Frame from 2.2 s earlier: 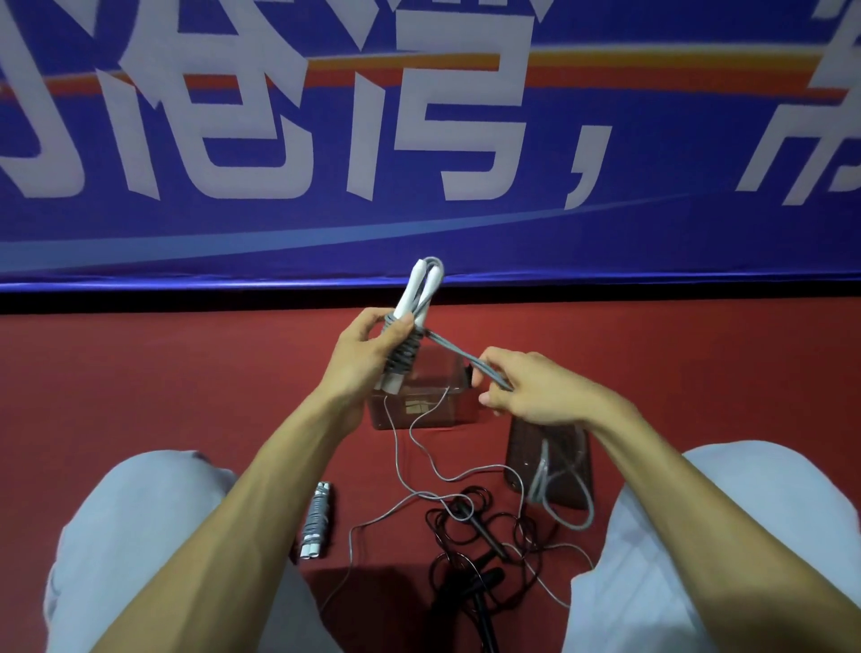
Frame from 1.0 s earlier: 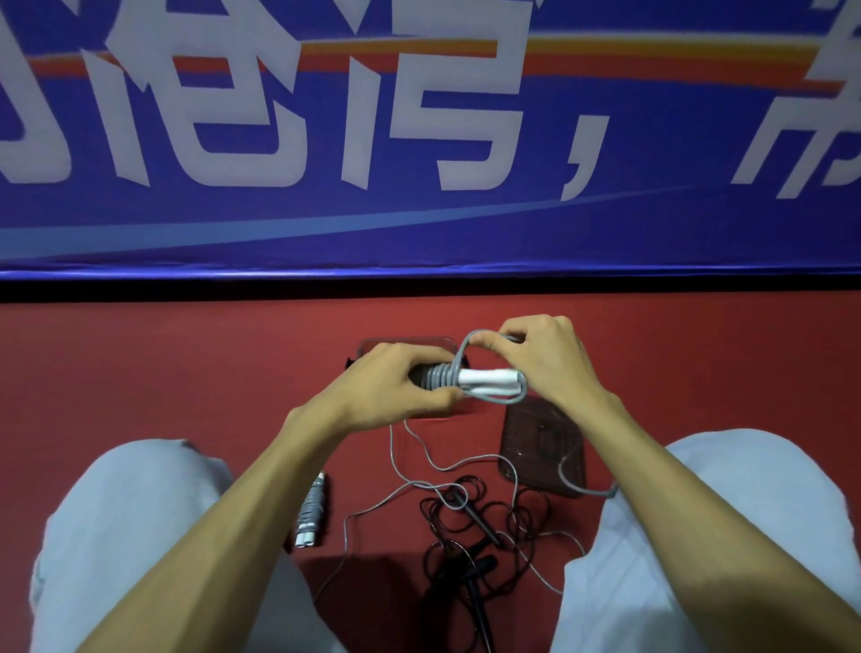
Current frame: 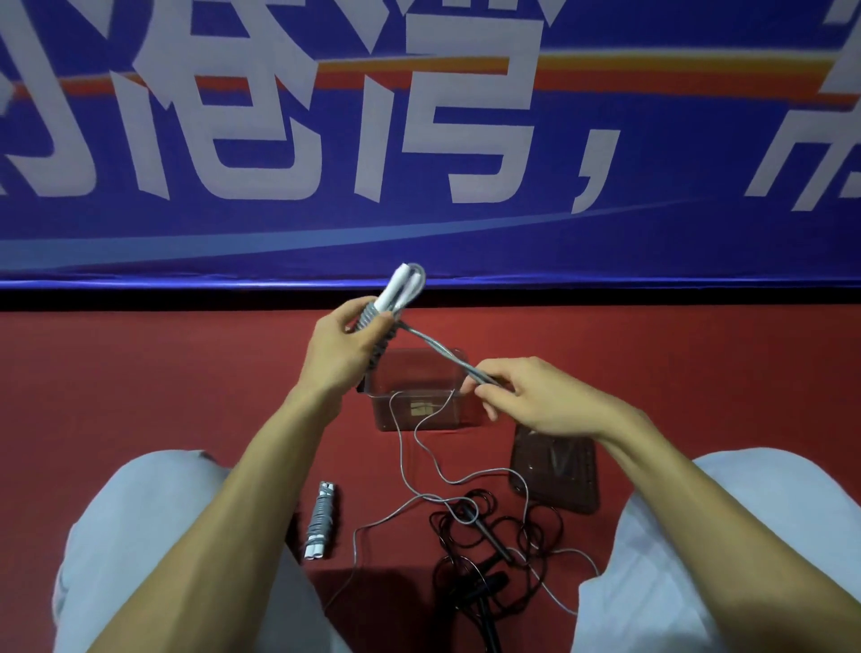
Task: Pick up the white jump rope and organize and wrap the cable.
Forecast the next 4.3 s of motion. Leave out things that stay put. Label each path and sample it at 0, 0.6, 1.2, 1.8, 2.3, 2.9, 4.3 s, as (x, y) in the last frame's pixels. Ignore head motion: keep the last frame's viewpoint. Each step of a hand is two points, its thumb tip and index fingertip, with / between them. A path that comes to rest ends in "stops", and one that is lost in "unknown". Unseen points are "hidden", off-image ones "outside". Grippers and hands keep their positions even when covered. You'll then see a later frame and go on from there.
white jump rope with gray cord: (382, 319) (465, 420) (454, 355) (398, 328) (433, 362) (465, 410) (405, 350)
left hand: (391, 312)/(395, 305) (467, 433)/(482, 407) (463, 355)/(476, 351) (403, 308)/(416, 301) (447, 368)/(438, 337) (469, 439)/(473, 397) (424, 354)/(413, 340)
right hand: (474, 384)/(463, 395) (483, 355)/(475, 356) (497, 338)/(502, 344) (471, 362)/(467, 368) (471, 380)/(465, 379) (474, 372)/(477, 365) (480, 378)/(474, 381)

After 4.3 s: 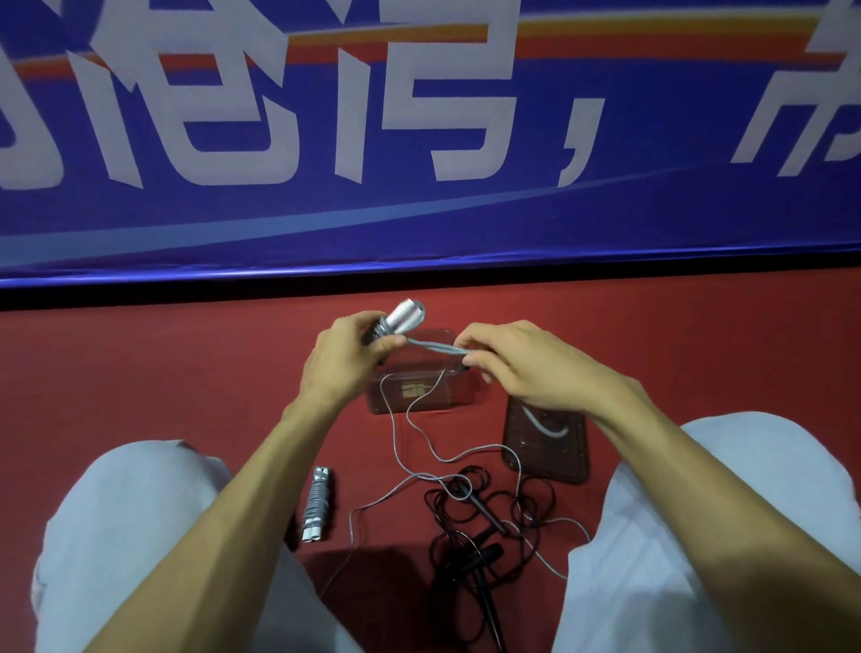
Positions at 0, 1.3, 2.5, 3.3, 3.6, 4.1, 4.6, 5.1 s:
white jump rope with gray cord: (386, 330) (419, 355) (457, 384) (420, 360) (427, 364) (430, 363) (434, 364) (430, 369)
left hand: (406, 334)/(395, 321) (424, 327)/(446, 306) (494, 401)/(487, 375) (433, 313)/(451, 303) (443, 318)/(457, 306) (446, 314)/(465, 303) (446, 313)/(470, 307) (457, 337)/(463, 313)
right hand: (462, 355)/(456, 358) (472, 322)/(484, 360) (468, 338)/(466, 343) (494, 283)/(460, 290) (482, 291)/(471, 259) (472, 294)/(473, 276) (468, 303)/(468, 292) (465, 323)/(469, 306)

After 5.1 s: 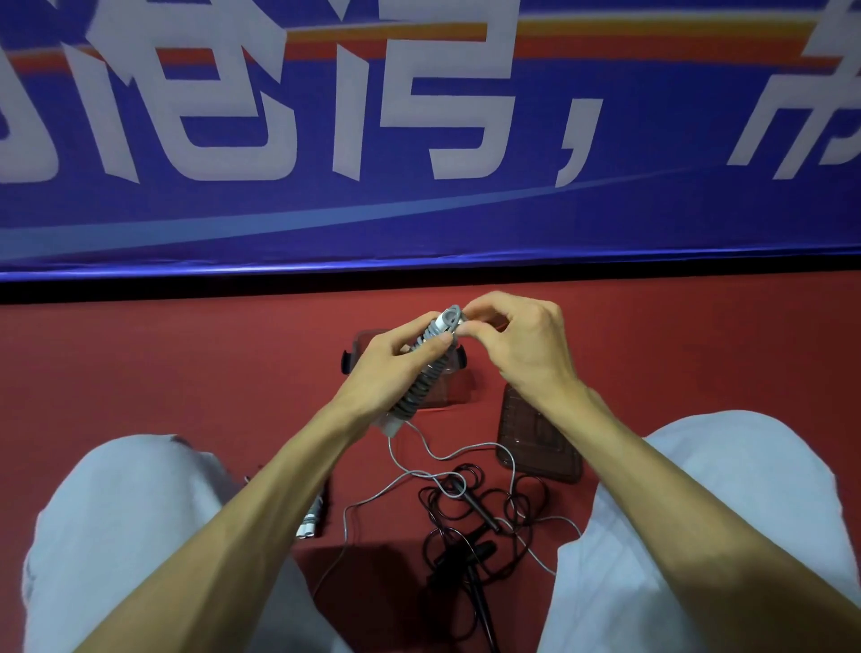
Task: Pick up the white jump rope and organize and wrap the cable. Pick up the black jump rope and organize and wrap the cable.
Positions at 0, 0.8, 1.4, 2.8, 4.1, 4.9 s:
white jump rope with gray cord: (424, 366) (415, 355) (407, 377) (293, 497) (290, 507) (290, 507)
black jump rope: (478, 510) (478, 510) (478, 510) (478, 510) (476, 497) (438, 322)
left hand: (452, 334)/(458, 310) (437, 356)/(434, 329) (423, 347)/(431, 327) (286, 494)/(285, 493) (445, 464)/(456, 458) (430, 323)/(426, 319)
right hand: (460, 321)/(464, 304) (454, 339)/(457, 338) (471, 304)/(463, 312) (356, 456)/(350, 453) (490, 484)/(491, 482) (433, 287)/(450, 289)

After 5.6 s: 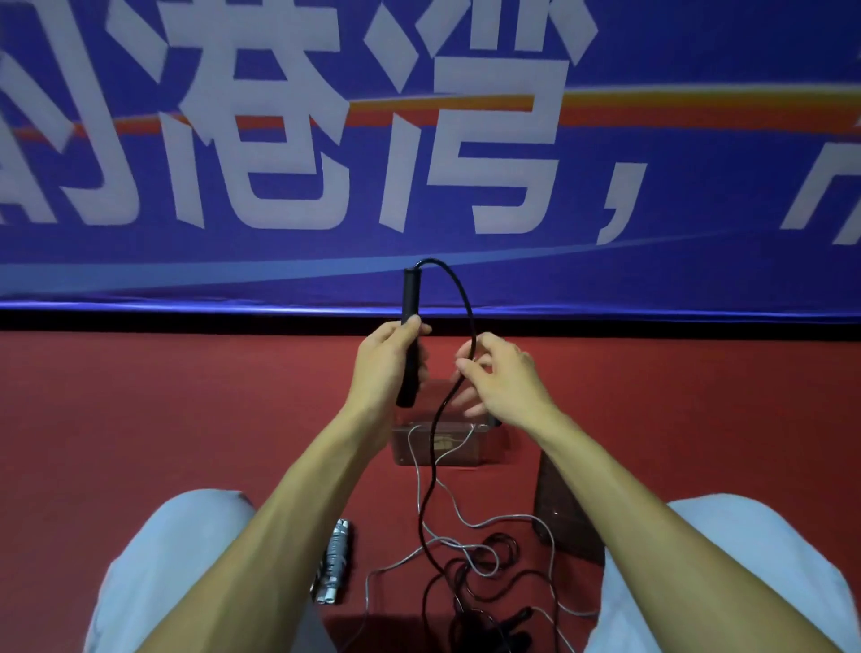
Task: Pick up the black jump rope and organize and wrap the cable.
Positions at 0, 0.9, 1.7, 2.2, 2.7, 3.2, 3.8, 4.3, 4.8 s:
black jump rope: (417, 357) (475, 383) (393, 362) (463, 384) (462, 380) (398, 360) (439, 375) (481, 402) (423, 374)
left hand: (421, 322)/(429, 335) (499, 388)/(506, 397) (403, 336)/(409, 331) (473, 395)/(489, 391) (478, 380)/(482, 387) (419, 321)/(429, 321) (454, 376)/(464, 370) (502, 408)/(507, 410) (446, 336)/(450, 337)
right hand: (462, 362)/(459, 363) (559, 312)/(558, 320) (461, 402)/(451, 410) (526, 334)/(512, 333) (557, 324)/(544, 322) (469, 406)/(452, 403) (514, 337)/(499, 330) (553, 322)/(546, 313) (502, 383)/(483, 372)

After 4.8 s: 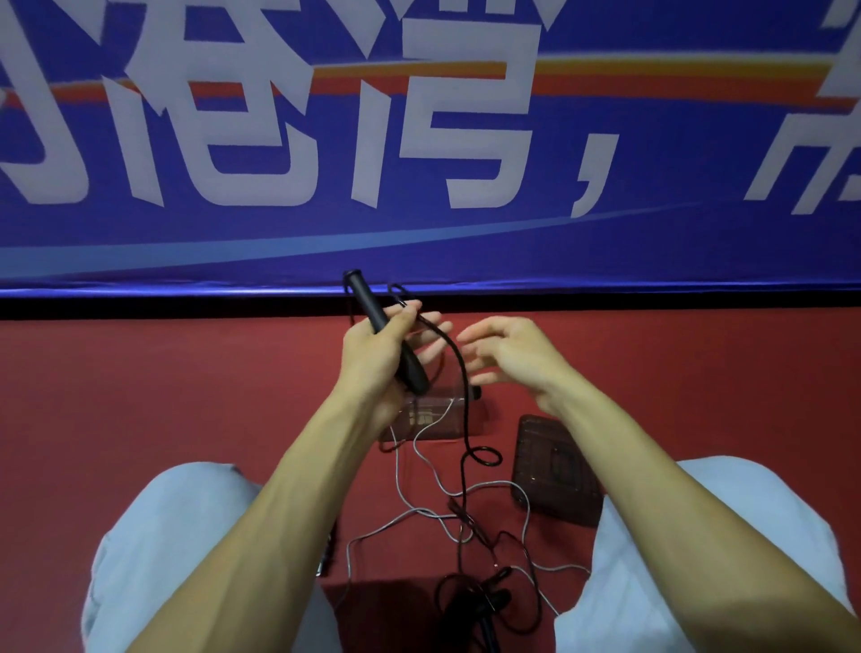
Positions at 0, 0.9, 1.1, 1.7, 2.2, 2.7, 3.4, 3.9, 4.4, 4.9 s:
black jump rope: (396, 345) (438, 373) (439, 372) (427, 366) (385, 352) (411, 364) (436, 368) (421, 368) (383, 357) (408, 363)
left hand: (419, 308)/(424, 308) (465, 362)/(474, 356) (468, 366)/(470, 371) (459, 347)/(456, 354) (398, 300)/(404, 308) (433, 344)/(436, 337) (440, 381)/(439, 388) (451, 352)/(450, 353) (393, 312)/(402, 314) (436, 345)/(435, 334)
right hand: (477, 353)/(458, 342) (494, 321)/(481, 307) (510, 304)/(506, 297) (526, 320)/(519, 314) (457, 397)/(432, 398) (494, 330)/(469, 325) (540, 299)/(538, 302) (516, 322)/(502, 318) (433, 377)/(430, 395) (487, 326)/(468, 316)

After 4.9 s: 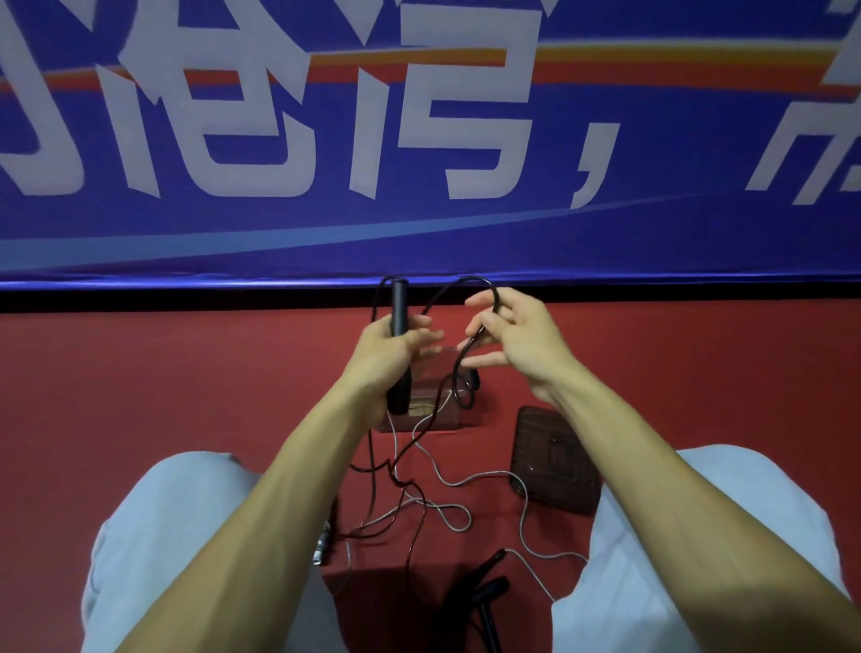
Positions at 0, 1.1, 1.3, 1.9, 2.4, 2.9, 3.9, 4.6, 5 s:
black jump rope: (406, 353) (423, 356) (408, 349) (384, 344) (444, 373) (438, 356) (419, 362) (416, 353) (388, 348)
left hand: (435, 335)/(433, 324) (447, 333)/(453, 348) (430, 314)/(440, 324) (390, 294)/(404, 302) (480, 351)/(477, 369) (471, 338)/(470, 341) (448, 343)/(455, 340) (445, 321)/(449, 319) (402, 300)/(406, 299)
right hand: (486, 316)/(467, 305) (517, 311)/(510, 301) (481, 352)/(461, 340) (474, 334)/(463, 333) (521, 282)/(518, 279) (515, 304)/(509, 291) (495, 310)/(485, 293) (494, 315)/(485, 304) (449, 406)/(441, 413)

